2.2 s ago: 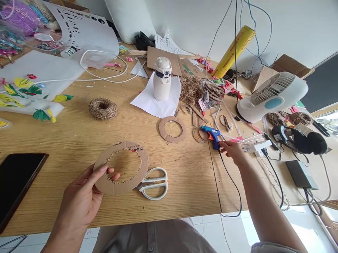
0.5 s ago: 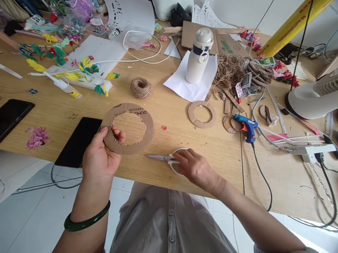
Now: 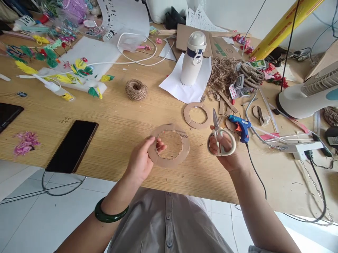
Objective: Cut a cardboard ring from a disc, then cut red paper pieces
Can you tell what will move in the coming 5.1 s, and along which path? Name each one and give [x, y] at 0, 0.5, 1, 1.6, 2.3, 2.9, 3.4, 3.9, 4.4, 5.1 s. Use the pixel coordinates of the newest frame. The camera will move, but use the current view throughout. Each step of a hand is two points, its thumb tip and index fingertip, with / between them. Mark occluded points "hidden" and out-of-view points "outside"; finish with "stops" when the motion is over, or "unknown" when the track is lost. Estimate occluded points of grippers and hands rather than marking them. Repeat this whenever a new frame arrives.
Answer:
large cardboard ring with black print: [169, 145] [186, 141] [193, 122] [188, 121] [184, 128] [183, 130] [182, 131] [182, 133] stops
white-handled scissors: [219, 135] [208, 123] [220, 121] [211, 121] [205, 125] [206, 125] [205, 127] [205, 127] [203, 128] [201, 129]
left hand: [155, 136]/[157, 137] [181, 122]/[183, 126] [188, 117]/[195, 111] [176, 115]/[179, 116] [174, 120]/[186, 115] [175, 123]/[188, 117] [173, 124]/[187, 119] [174, 126]/[188, 121] [174, 125]/[187, 122] [174, 130]/[188, 126]
right hand: [218, 134]/[212, 127] [201, 126]/[204, 120] [212, 122]/[215, 119] [211, 130]/[209, 119] [207, 130]/[204, 121] [206, 131]/[203, 117] [206, 132]/[201, 120] [207, 132]/[201, 120] [204, 133]/[199, 121] [204, 134]/[197, 124]

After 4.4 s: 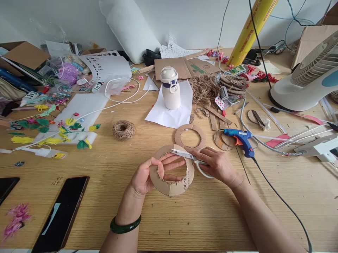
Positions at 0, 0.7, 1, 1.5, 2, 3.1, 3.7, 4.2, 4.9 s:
large cardboard ring with black print: [172, 170] [173, 171] [174, 172] [175, 177] [179, 176] [172, 165] stops
left hand: [162, 162]/[176, 155] [163, 167]/[178, 159] [163, 165]/[177, 158] [166, 171]/[181, 164] [164, 158]/[179, 156] [162, 160]/[175, 149] stops
right hand: [199, 160]/[188, 149] [199, 160]/[188, 151] [199, 158]/[191, 149] [197, 158]/[193, 148] [192, 161]/[191, 152] [201, 157]/[192, 148] stops

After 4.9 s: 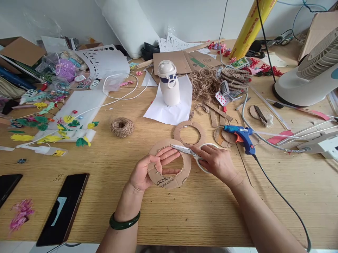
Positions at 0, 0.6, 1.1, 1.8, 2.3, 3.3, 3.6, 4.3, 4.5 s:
large cardboard ring with black print: [170, 163] [170, 166] [169, 168] [177, 175] [170, 161] [168, 165] [167, 165] [166, 167] [167, 168]
left hand: [159, 156]/[172, 146] [161, 160]/[174, 150] [160, 160]/[174, 151] [166, 162]/[183, 159] [160, 154]/[170, 148] [157, 154]/[170, 150] [159, 156]/[171, 151] [157, 159]/[172, 154] [159, 161]/[171, 158]
right hand: [200, 155]/[190, 146] [201, 155]/[189, 146] [200, 156]/[190, 148] [192, 157]/[192, 146] [197, 157]/[191, 147] [198, 159]/[188, 149] [198, 156]/[187, 148] [196, 158]/[187, 150] [193, 159]/[188, 147]

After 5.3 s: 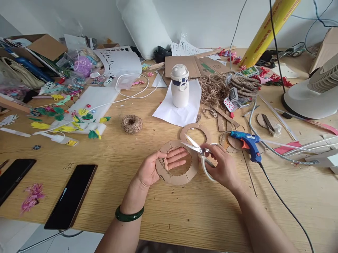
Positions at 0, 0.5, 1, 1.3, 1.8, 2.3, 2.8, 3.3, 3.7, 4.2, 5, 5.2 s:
large cardboard ring with black print: [177, 162] [175, 163] [175, 163] [175, 164] [175, 168] [175, 169] [175, 170] [173, 170] [174, 171] [177, 171] [184, 163] [179, 162]
white-handled scissors: [202, 152] [199, 154] [199, 156] [200, 155] [197, 156] [198, 157] [197, 158] [196, 159] [198, 159] [203, 155] [208, 151] [201, 151]
left hand: [167, 155]/[181, 148] [165, 155]/[178, 149] [165, 156]/[178, 150] [165, 157]/[180, 151] [166, 159]/[181, 155] [166, 160]/[181, 156] [166, 160]/[177, 160] [165, 160]/[179, 157] [166, 161]/[179, 160] [167, 161]/[180, 159] [173, 155]/[186, 147] [168, 156]/[182, 149]
right hand: [204, 158]/[200, 148] [205, 156]/[195, 147] [206, 158]/[197, 150] [206, 156]/[196, 148] [206, 158]/[195, 151] [206, 158]/[195, 151] [205, 159]/[195, 152] [204, 160]/[194, 153] [204, 160]/[195, 153] [200, 161]/[199, 149] [201, 154]/[204, 146] [205, 158]/[199, 148]

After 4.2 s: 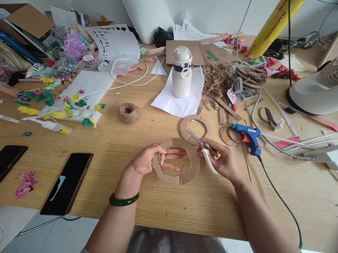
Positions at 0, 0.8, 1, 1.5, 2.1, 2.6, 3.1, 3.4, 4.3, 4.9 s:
large cardboard ring with black print: [176, 162] [183, 154] [178, 153] [175, 154] [175, 155] [176, 157] [174, 158] stops
left hand: [166, 152]/[180, 150] [172, 145]/[186, 138] [167, 146]/[182, 140] [165, 148]/[178, 143] [166, 148]/[181, 143] [166, 150]/[182, 147] [165, 149]/[181, 146] [164, 150]/[180, 147] [165, 151]/[181, 150] [165, 150]/[180, 147]
right hand: [201, 153]/[199, 140] [201, 146]/[204, 138] [205, 150]/[200, 140] stops

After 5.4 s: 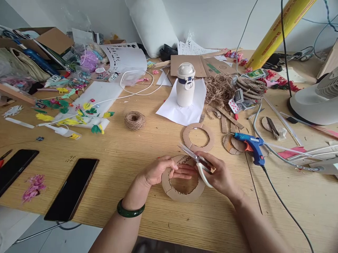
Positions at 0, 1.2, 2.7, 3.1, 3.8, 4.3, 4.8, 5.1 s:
large cardboard ring with black print: [183, 179] [180, 159] [179, 161] [177, 161] [179, 164] [179, 165] [178, 168] [178, 169]
white-handled scissors: [199, 161] [205, 151] [203, 153] [202, 154] [202, 153] [202, 155] stops
left hand: [178, 168]/[186, 168] [172, 159]/[184, 144] [171, 160]/[185, 147] [170, 159]/[184, 147] [171, 161]/[184, 149] [170, 163]/[185, 152] stops
right hand: [197, 165]/[195, 154] [212, 155]/[203, 146] [209, 156]/[201, 148] [208, 157]/[201, 149] [208, 156]/[200, 148] [208, 157]/[200, 150] stops

